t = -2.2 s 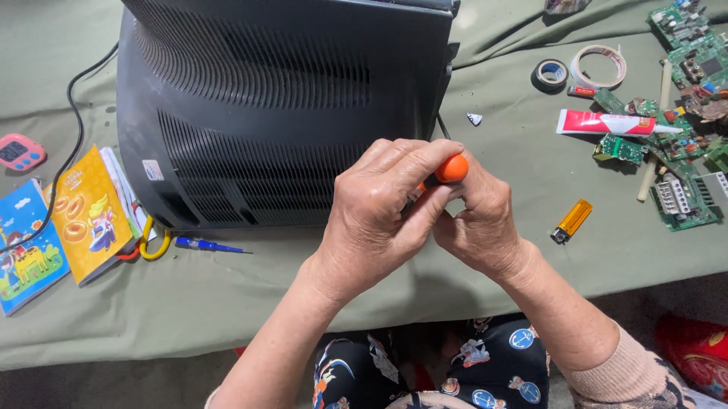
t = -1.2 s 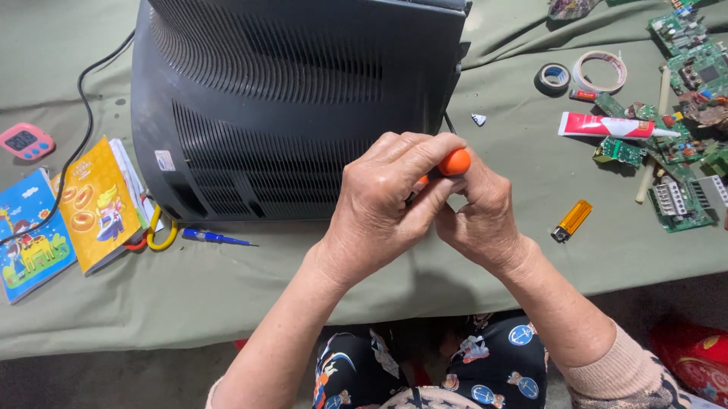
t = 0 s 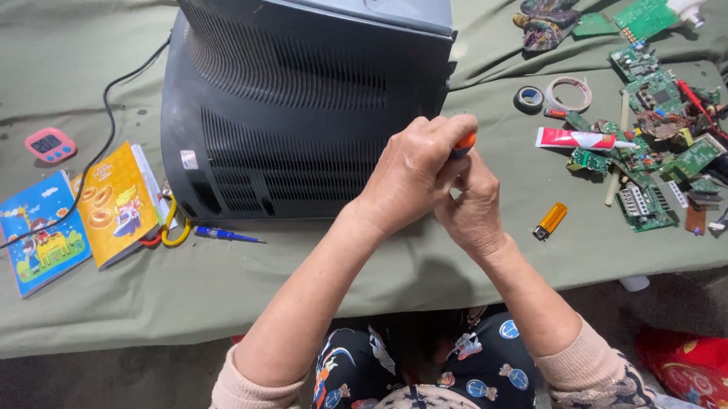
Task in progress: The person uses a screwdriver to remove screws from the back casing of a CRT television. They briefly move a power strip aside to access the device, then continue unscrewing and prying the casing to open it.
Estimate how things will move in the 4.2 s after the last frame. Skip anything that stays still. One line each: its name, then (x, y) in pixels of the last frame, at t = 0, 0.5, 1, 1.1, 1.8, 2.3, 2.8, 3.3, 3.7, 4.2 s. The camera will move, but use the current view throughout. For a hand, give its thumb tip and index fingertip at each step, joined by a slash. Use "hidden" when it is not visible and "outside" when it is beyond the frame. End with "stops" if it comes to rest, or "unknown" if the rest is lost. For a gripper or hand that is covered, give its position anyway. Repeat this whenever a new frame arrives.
orange and blue screwdriver: (463, 144) (438, 150) (436, 150) (433, 154) (440, 160) (431, 150) (424, 155) (430, 153) (419, 149) (424, 147)
left hand: (461, 164)/(478, 127) (441, 165)/(450, 132) (444, 167)/(444, 128) (438, 170)/(444, 137) (447, 175)/(461, 132) (440, 164)/(438, 137) (438, 168)/(446, 141) (449, 163)/(445, 124) (441, 160)/(427, 134) (438, 162)/(446, 132)
right hand: (438, 174)/(441, 179) (423, 177)/(419, 189) (430, 172)/(418, 187) (427, 176)/(416, 189) (421, 176)/(411, 192) (426, 170)/(417, 187) (429, 169)/(423, 187) (422, 178)/(416, 196) stops

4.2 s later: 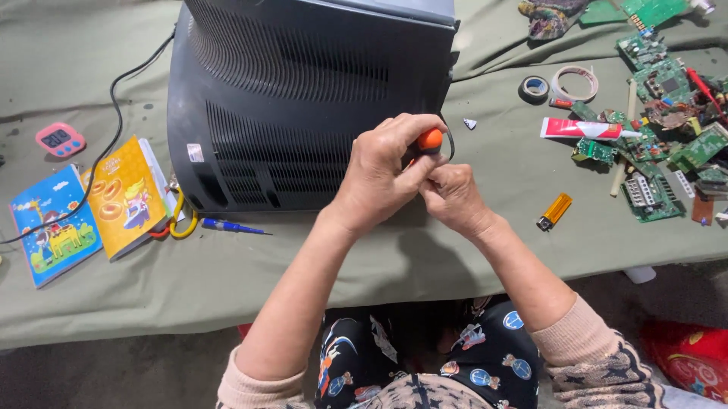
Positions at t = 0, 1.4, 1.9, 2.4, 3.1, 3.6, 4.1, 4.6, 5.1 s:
orange and blue screwdriver: (427, 143) (418, 149) (434, 156) (428, 162) (488, 228) (510, 233) (521, 239) (497, 242) (474, 234)
left hand: (439, 157)/(446, 127) (447, 159)/(441, 132) (448, 174)/(453, 137) (461, 172)/(429, 145) (389, 240)/(400, 202) (410, 254)/(395, 211) stops
right hand: (427, 176)/(421, 188) (420, 181)/(422, 196) (426, 182)/(422, 203) (428, 182)/(421, 191) (456, 226)/(461, 217) (473, 230)/(484, 216) (480, 237)/(495, 226) (458, 236)/(471, 226) (442, 227)/(453, 216)

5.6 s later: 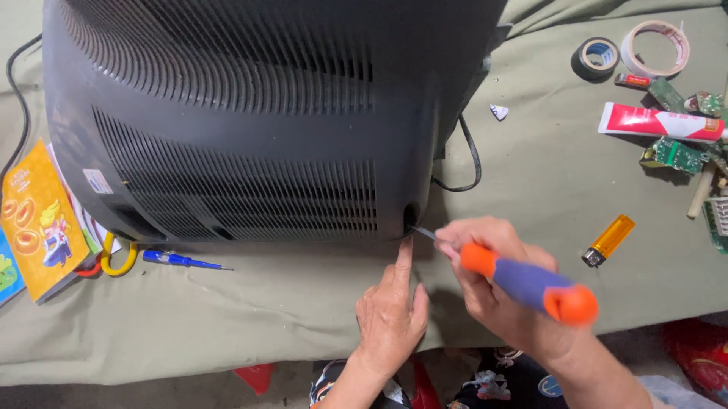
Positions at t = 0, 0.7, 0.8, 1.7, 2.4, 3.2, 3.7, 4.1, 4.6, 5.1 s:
orange and blue screwdriver: (495, 267) (421, 204) (407, 201) (410, 180) (414, 189) (411, 197) (408, 200) (425, 193) (394, 188) (576, 274)
left hand: (419, 291)/(403, 238) (442, 239)/(451, 181) (440, 238)/(437, 187) (433, 216)/(440, 173) (454, 213)/(453, 177) (458, 209)/(434, 181) (457, 202)/(432, 183) (416, 226)/(401, 185) (414, 204)/(423, 211) (418, 282)/(410, 230)
right hand: (453, 259)/(457, 243) (422, 231)/(418, 220) (421, 228)/(410, 210) (430, 214)/(424, 203) (427, 208)/(431, 209) (426, 216)/(425, 220) (419, 225)/(436, 246) (415, 217)/(431, 211) (405, 229)/(398, 203) (578, 260)/(595, 246)

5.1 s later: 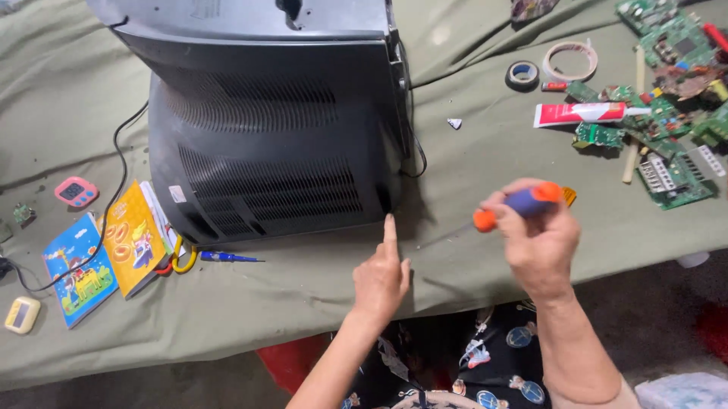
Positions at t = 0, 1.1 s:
orange and blue screwdriver: (495, 216) (489, 233)
right hand: (493, 204)/(504, 193) (509, 211)/(501, 205)

